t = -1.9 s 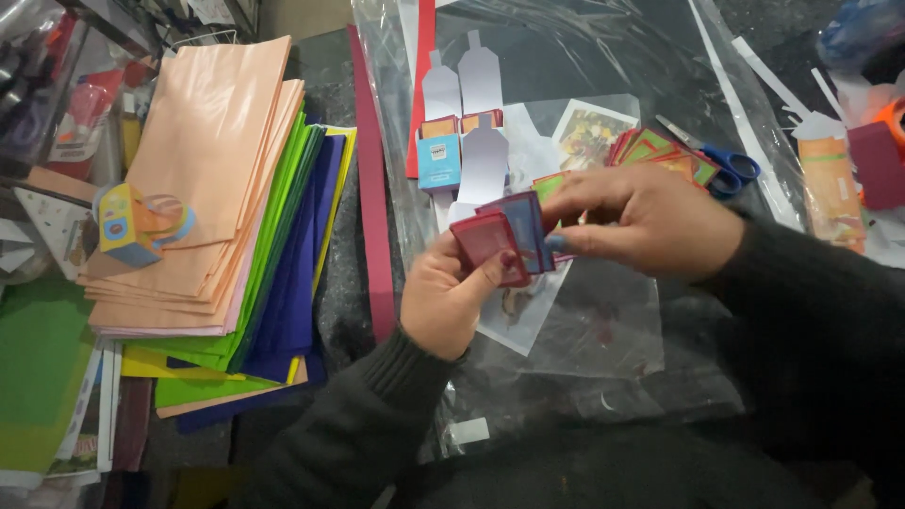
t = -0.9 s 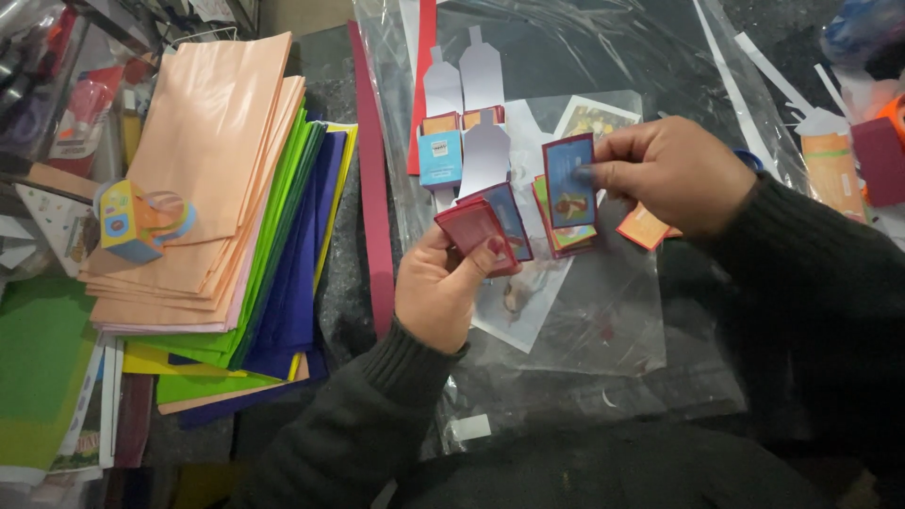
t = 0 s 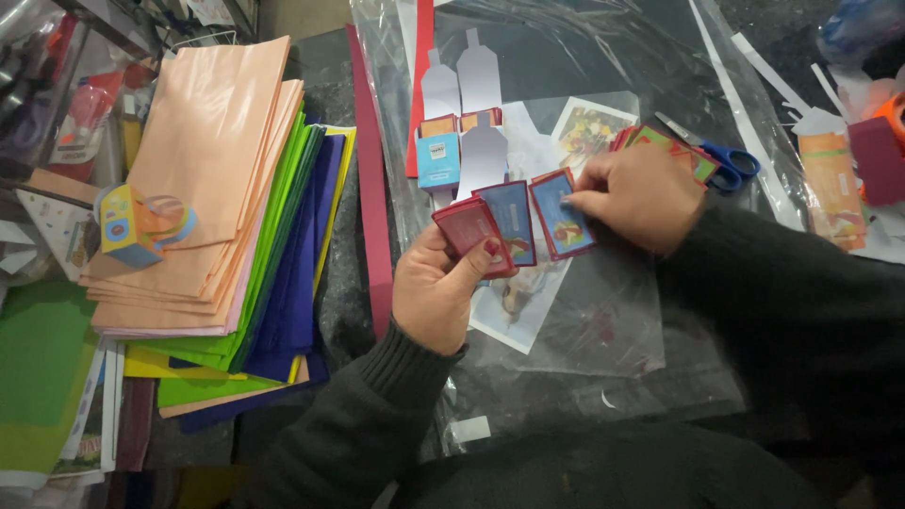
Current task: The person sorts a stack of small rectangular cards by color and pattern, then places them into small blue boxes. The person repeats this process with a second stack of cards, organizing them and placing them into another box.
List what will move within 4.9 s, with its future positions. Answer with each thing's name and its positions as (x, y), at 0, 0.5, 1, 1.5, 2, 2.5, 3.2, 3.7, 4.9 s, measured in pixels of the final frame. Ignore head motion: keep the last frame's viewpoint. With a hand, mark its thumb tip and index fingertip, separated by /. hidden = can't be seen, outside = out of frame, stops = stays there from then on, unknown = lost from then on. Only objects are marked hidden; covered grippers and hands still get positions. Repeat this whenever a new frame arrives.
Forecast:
stack of small red-bordered cards: (475, 235) (484, 241) (487, 242) (476, 240) (481, 243) (482, 242) (491, 240) (490, 247) (490, 252)
blue picture card: (561, 213) (557, 233) (557, 233) hidden hidden hidden hidden hidden hidden
blue picture card: (511, 222) (522, 228) (525, 230) (515, 225) (521, 230) (551, 209) (559, 219) hidden hidden
yellow picture card: hidden hidden hidden hidden hidden hidden hidden (531, 238) (554, 227)
left hand: (490, 244)/(493, 219) (498, 250)/(502, 223) (497, 254)/(499, 232) (494, 248)/(496, 222) (496, 250)/(500, 223) (493, 251)/(497, 224) (499, 252)/(496, 217) (499, 256)/(502, 222) (504, 264)/(500, 224)
right hand: (572, 202)/(582, 199) (565, 232)/(538, 206) (554, 223)/(567, 232) (569, 202)/(560, 198) (560, 203)/(552, 189) (567, 203)/(561, 212) (561, 209)/(566, 183) (546, 230)/(544, 236) (560, 213)/(558, 208)

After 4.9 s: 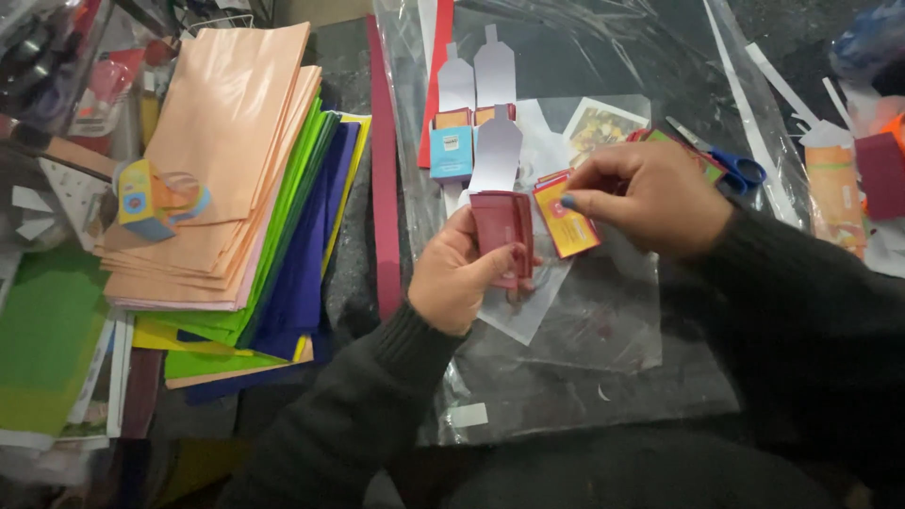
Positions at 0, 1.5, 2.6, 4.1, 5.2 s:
stack of small red-bordered cards: (502, 238) (474, 217) (513, 246) (510, 242) (487, 230)
yellow picture card: hidden (581, 206) (553, 182) (553, 182) hidden
orange picture card: hidden hidden hidden (541, 233) (570, 202)
left hand: (516, 250)/(513, 210) (480, 224)/(486, 200) (523, 255)/(534, 233) (518, 251)/(518, 223) (499, 236)/(507, 221)
right hand: (575, 201)/(572, 197) (601, 194)/(605, 198) (557, 233)/(572, 243) (565, 237)/(546, 217) (583, 194)/(584, 186)

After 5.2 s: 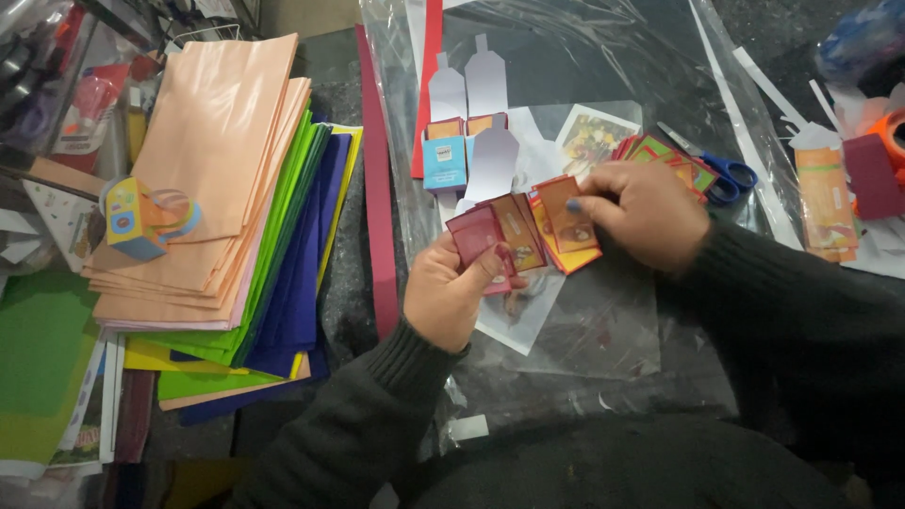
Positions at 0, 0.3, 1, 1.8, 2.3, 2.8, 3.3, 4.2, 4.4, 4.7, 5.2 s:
stack of small red-bordered cards: (486, 245) (491, 245) (504, 252) (493, 246) (482, 245) (493, 243) (509, 265) (496, 249) (498, 249) (501, 252) (500, 258)
orange picture card: (567, 215) (568, 221) (560, 193) hidden hidden hidden hidden hidden hidden hidden hidden
orange picture card: (519, 233) (522, 235) (536, 243) (534, 238) (571, 214) (570, 230) hidden hidden hidden hidden hidden
pink picture card: hidden hidden hidden hidden hidden hidden (538, 250) (570, 224) (570, 229) (568, 225) hidden
pink picture card: hidden hidden hidden hidden hidden hidden hidden (521, 239) (524, 241) (529, 241) (543, 237)
left hand: (499, 251)/(507, 236) (505, 252)/(511, 232) (516, 259)/(524, 238) (508, 254)/(510, 230) (496, 250)/(500, 241) (507, 250)/(505, 230) (520, 267)/(520, 244) (498, 247)/(515, 238) (501, 246)/(518, 244) (499, 249)/(520, 250) (490, 249)/(519, 250)
right hand: (579, 207)/(580, 199) (571, 218)/(591, 189) (567, 234)/(577, 247) (582, 210)/(566, 207) (589, 205)/(594, 206) (570, 226)/(593, 214) (561, 253)/(559, 247) (584, 212)/(592, 213) (575, 223)/(588, 217) (578, 210)/(583, 195) (569, 232)/(567, 237)

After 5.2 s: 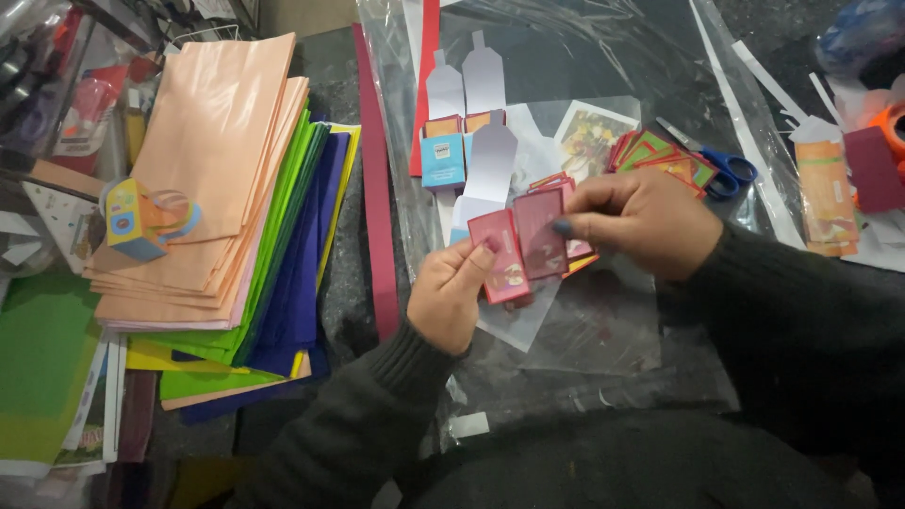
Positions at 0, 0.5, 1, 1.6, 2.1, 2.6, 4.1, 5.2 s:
stack of small red-bordered cards: (498, 256) (496, 248) (514, 262) (538, 255) (561, 229) (551, 234) (589, 251) (557, 243)
pink picture card: (540, 235) (563, 225) (561, 227) hidden hidden hidden hidden hidden
left hand: (488, 247)/(517, 247) (483, 235)/(523, 240) (504, 249)/(540, 249) (531, 276)/(552, 281) (552, 302)/(553, 304) (561, 324)/(561, 287) (561, 363)/(582, 311) (526, 277)/(529, 233)
right hand: (567, 229)/(565, 235) (576, 220)/(586, 216) (573, 212)/(570, 206) (569, 225)/(563, 224) (580, 201)/(585, 193) (550, 231)/(534, 184) (591, 242)/(566, 209) (582, 249)/(544, 224)

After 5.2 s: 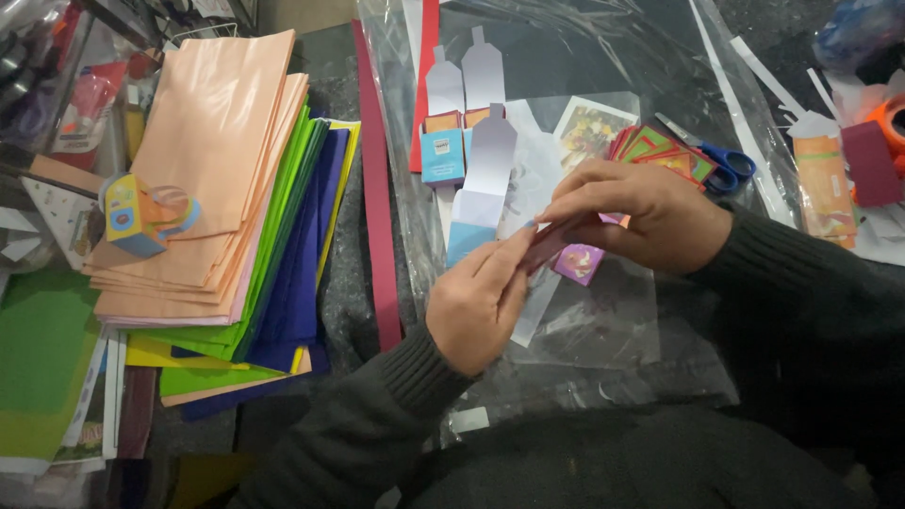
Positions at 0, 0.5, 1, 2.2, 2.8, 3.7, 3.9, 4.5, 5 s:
stack of small red-bordered cards: (554, 238) (567, 245) (580, 244) (561, 250) (554, 251) (557, 256) (557, 252) (539, 249) (518, 177)
left hand: (524, 272)/(526, 227) (517, 290)/(534, 236) (519, 293)/(544, 252) (525, 277)/(534, 259) (523, 276)/(527, 244) (526, 283)/(535, 245) (515, 292)/(535, 238) (503, 273)/(517, 231) (491, 265)/(441, 208)
right hand: (579, 244)/(541, 218) (584, 254)/(549, 212) (598, 255)/(584, 214) (598, 239)/(595, 231) (586, 258)/(576, 240) (580, 266)/(575, 243) (584, 261)/(583, 245) (581, 236)/(544, 222) (545, 171)/(517, 147)

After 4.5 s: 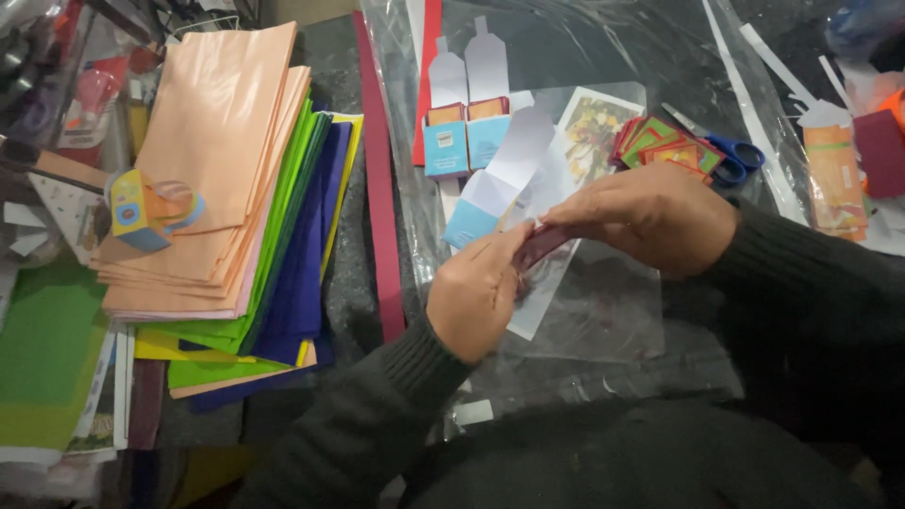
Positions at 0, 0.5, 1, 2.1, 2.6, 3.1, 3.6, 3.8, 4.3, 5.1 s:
stack of small red-bordered cards: (546, 242) (526, 168) (506, 188) (493, 194) (495, 191) (495, 191) (495, 191) (495, 191) (556, 138) (547, 91)
small blue box with open flap: (472, 222) (478, 226) (482, 225) (481, 220) (482, 221) (475, 223) (475, 223) (476, 220) (544, 175) (547, 120)
yellow and blue printed box: (137, 212) (137, 212) (137, 212) (137, 212) (137, 212) (137, 212) (128, 202) (128, 201) (176, 184) (499, 157)
left hand: (509, 266)/(524, 222) (497, 258)/(447, 199) (496, 255)/(459, 220) (494, 249)/(455, 219) (509, 256)/(442, 201) (172, 206)/(108, 206) (150, 223)/(119, 229) (150, 219)/(127, 231) (194, 217)/(160, 214) (498, 206)/(472, 169)
right hand: (589, 229)/(551, 214) (554, 162)/(525, 137) (533, 175)/(506, 160) (531, 205)/(500, 162) (557, 195)/(530, 150) (600, 212)/(576, 171) (568, 183)/(567, 154) (545, 166)/(542, 159) (602, 94)/(602, 97) (626, 44)/(625, 23)

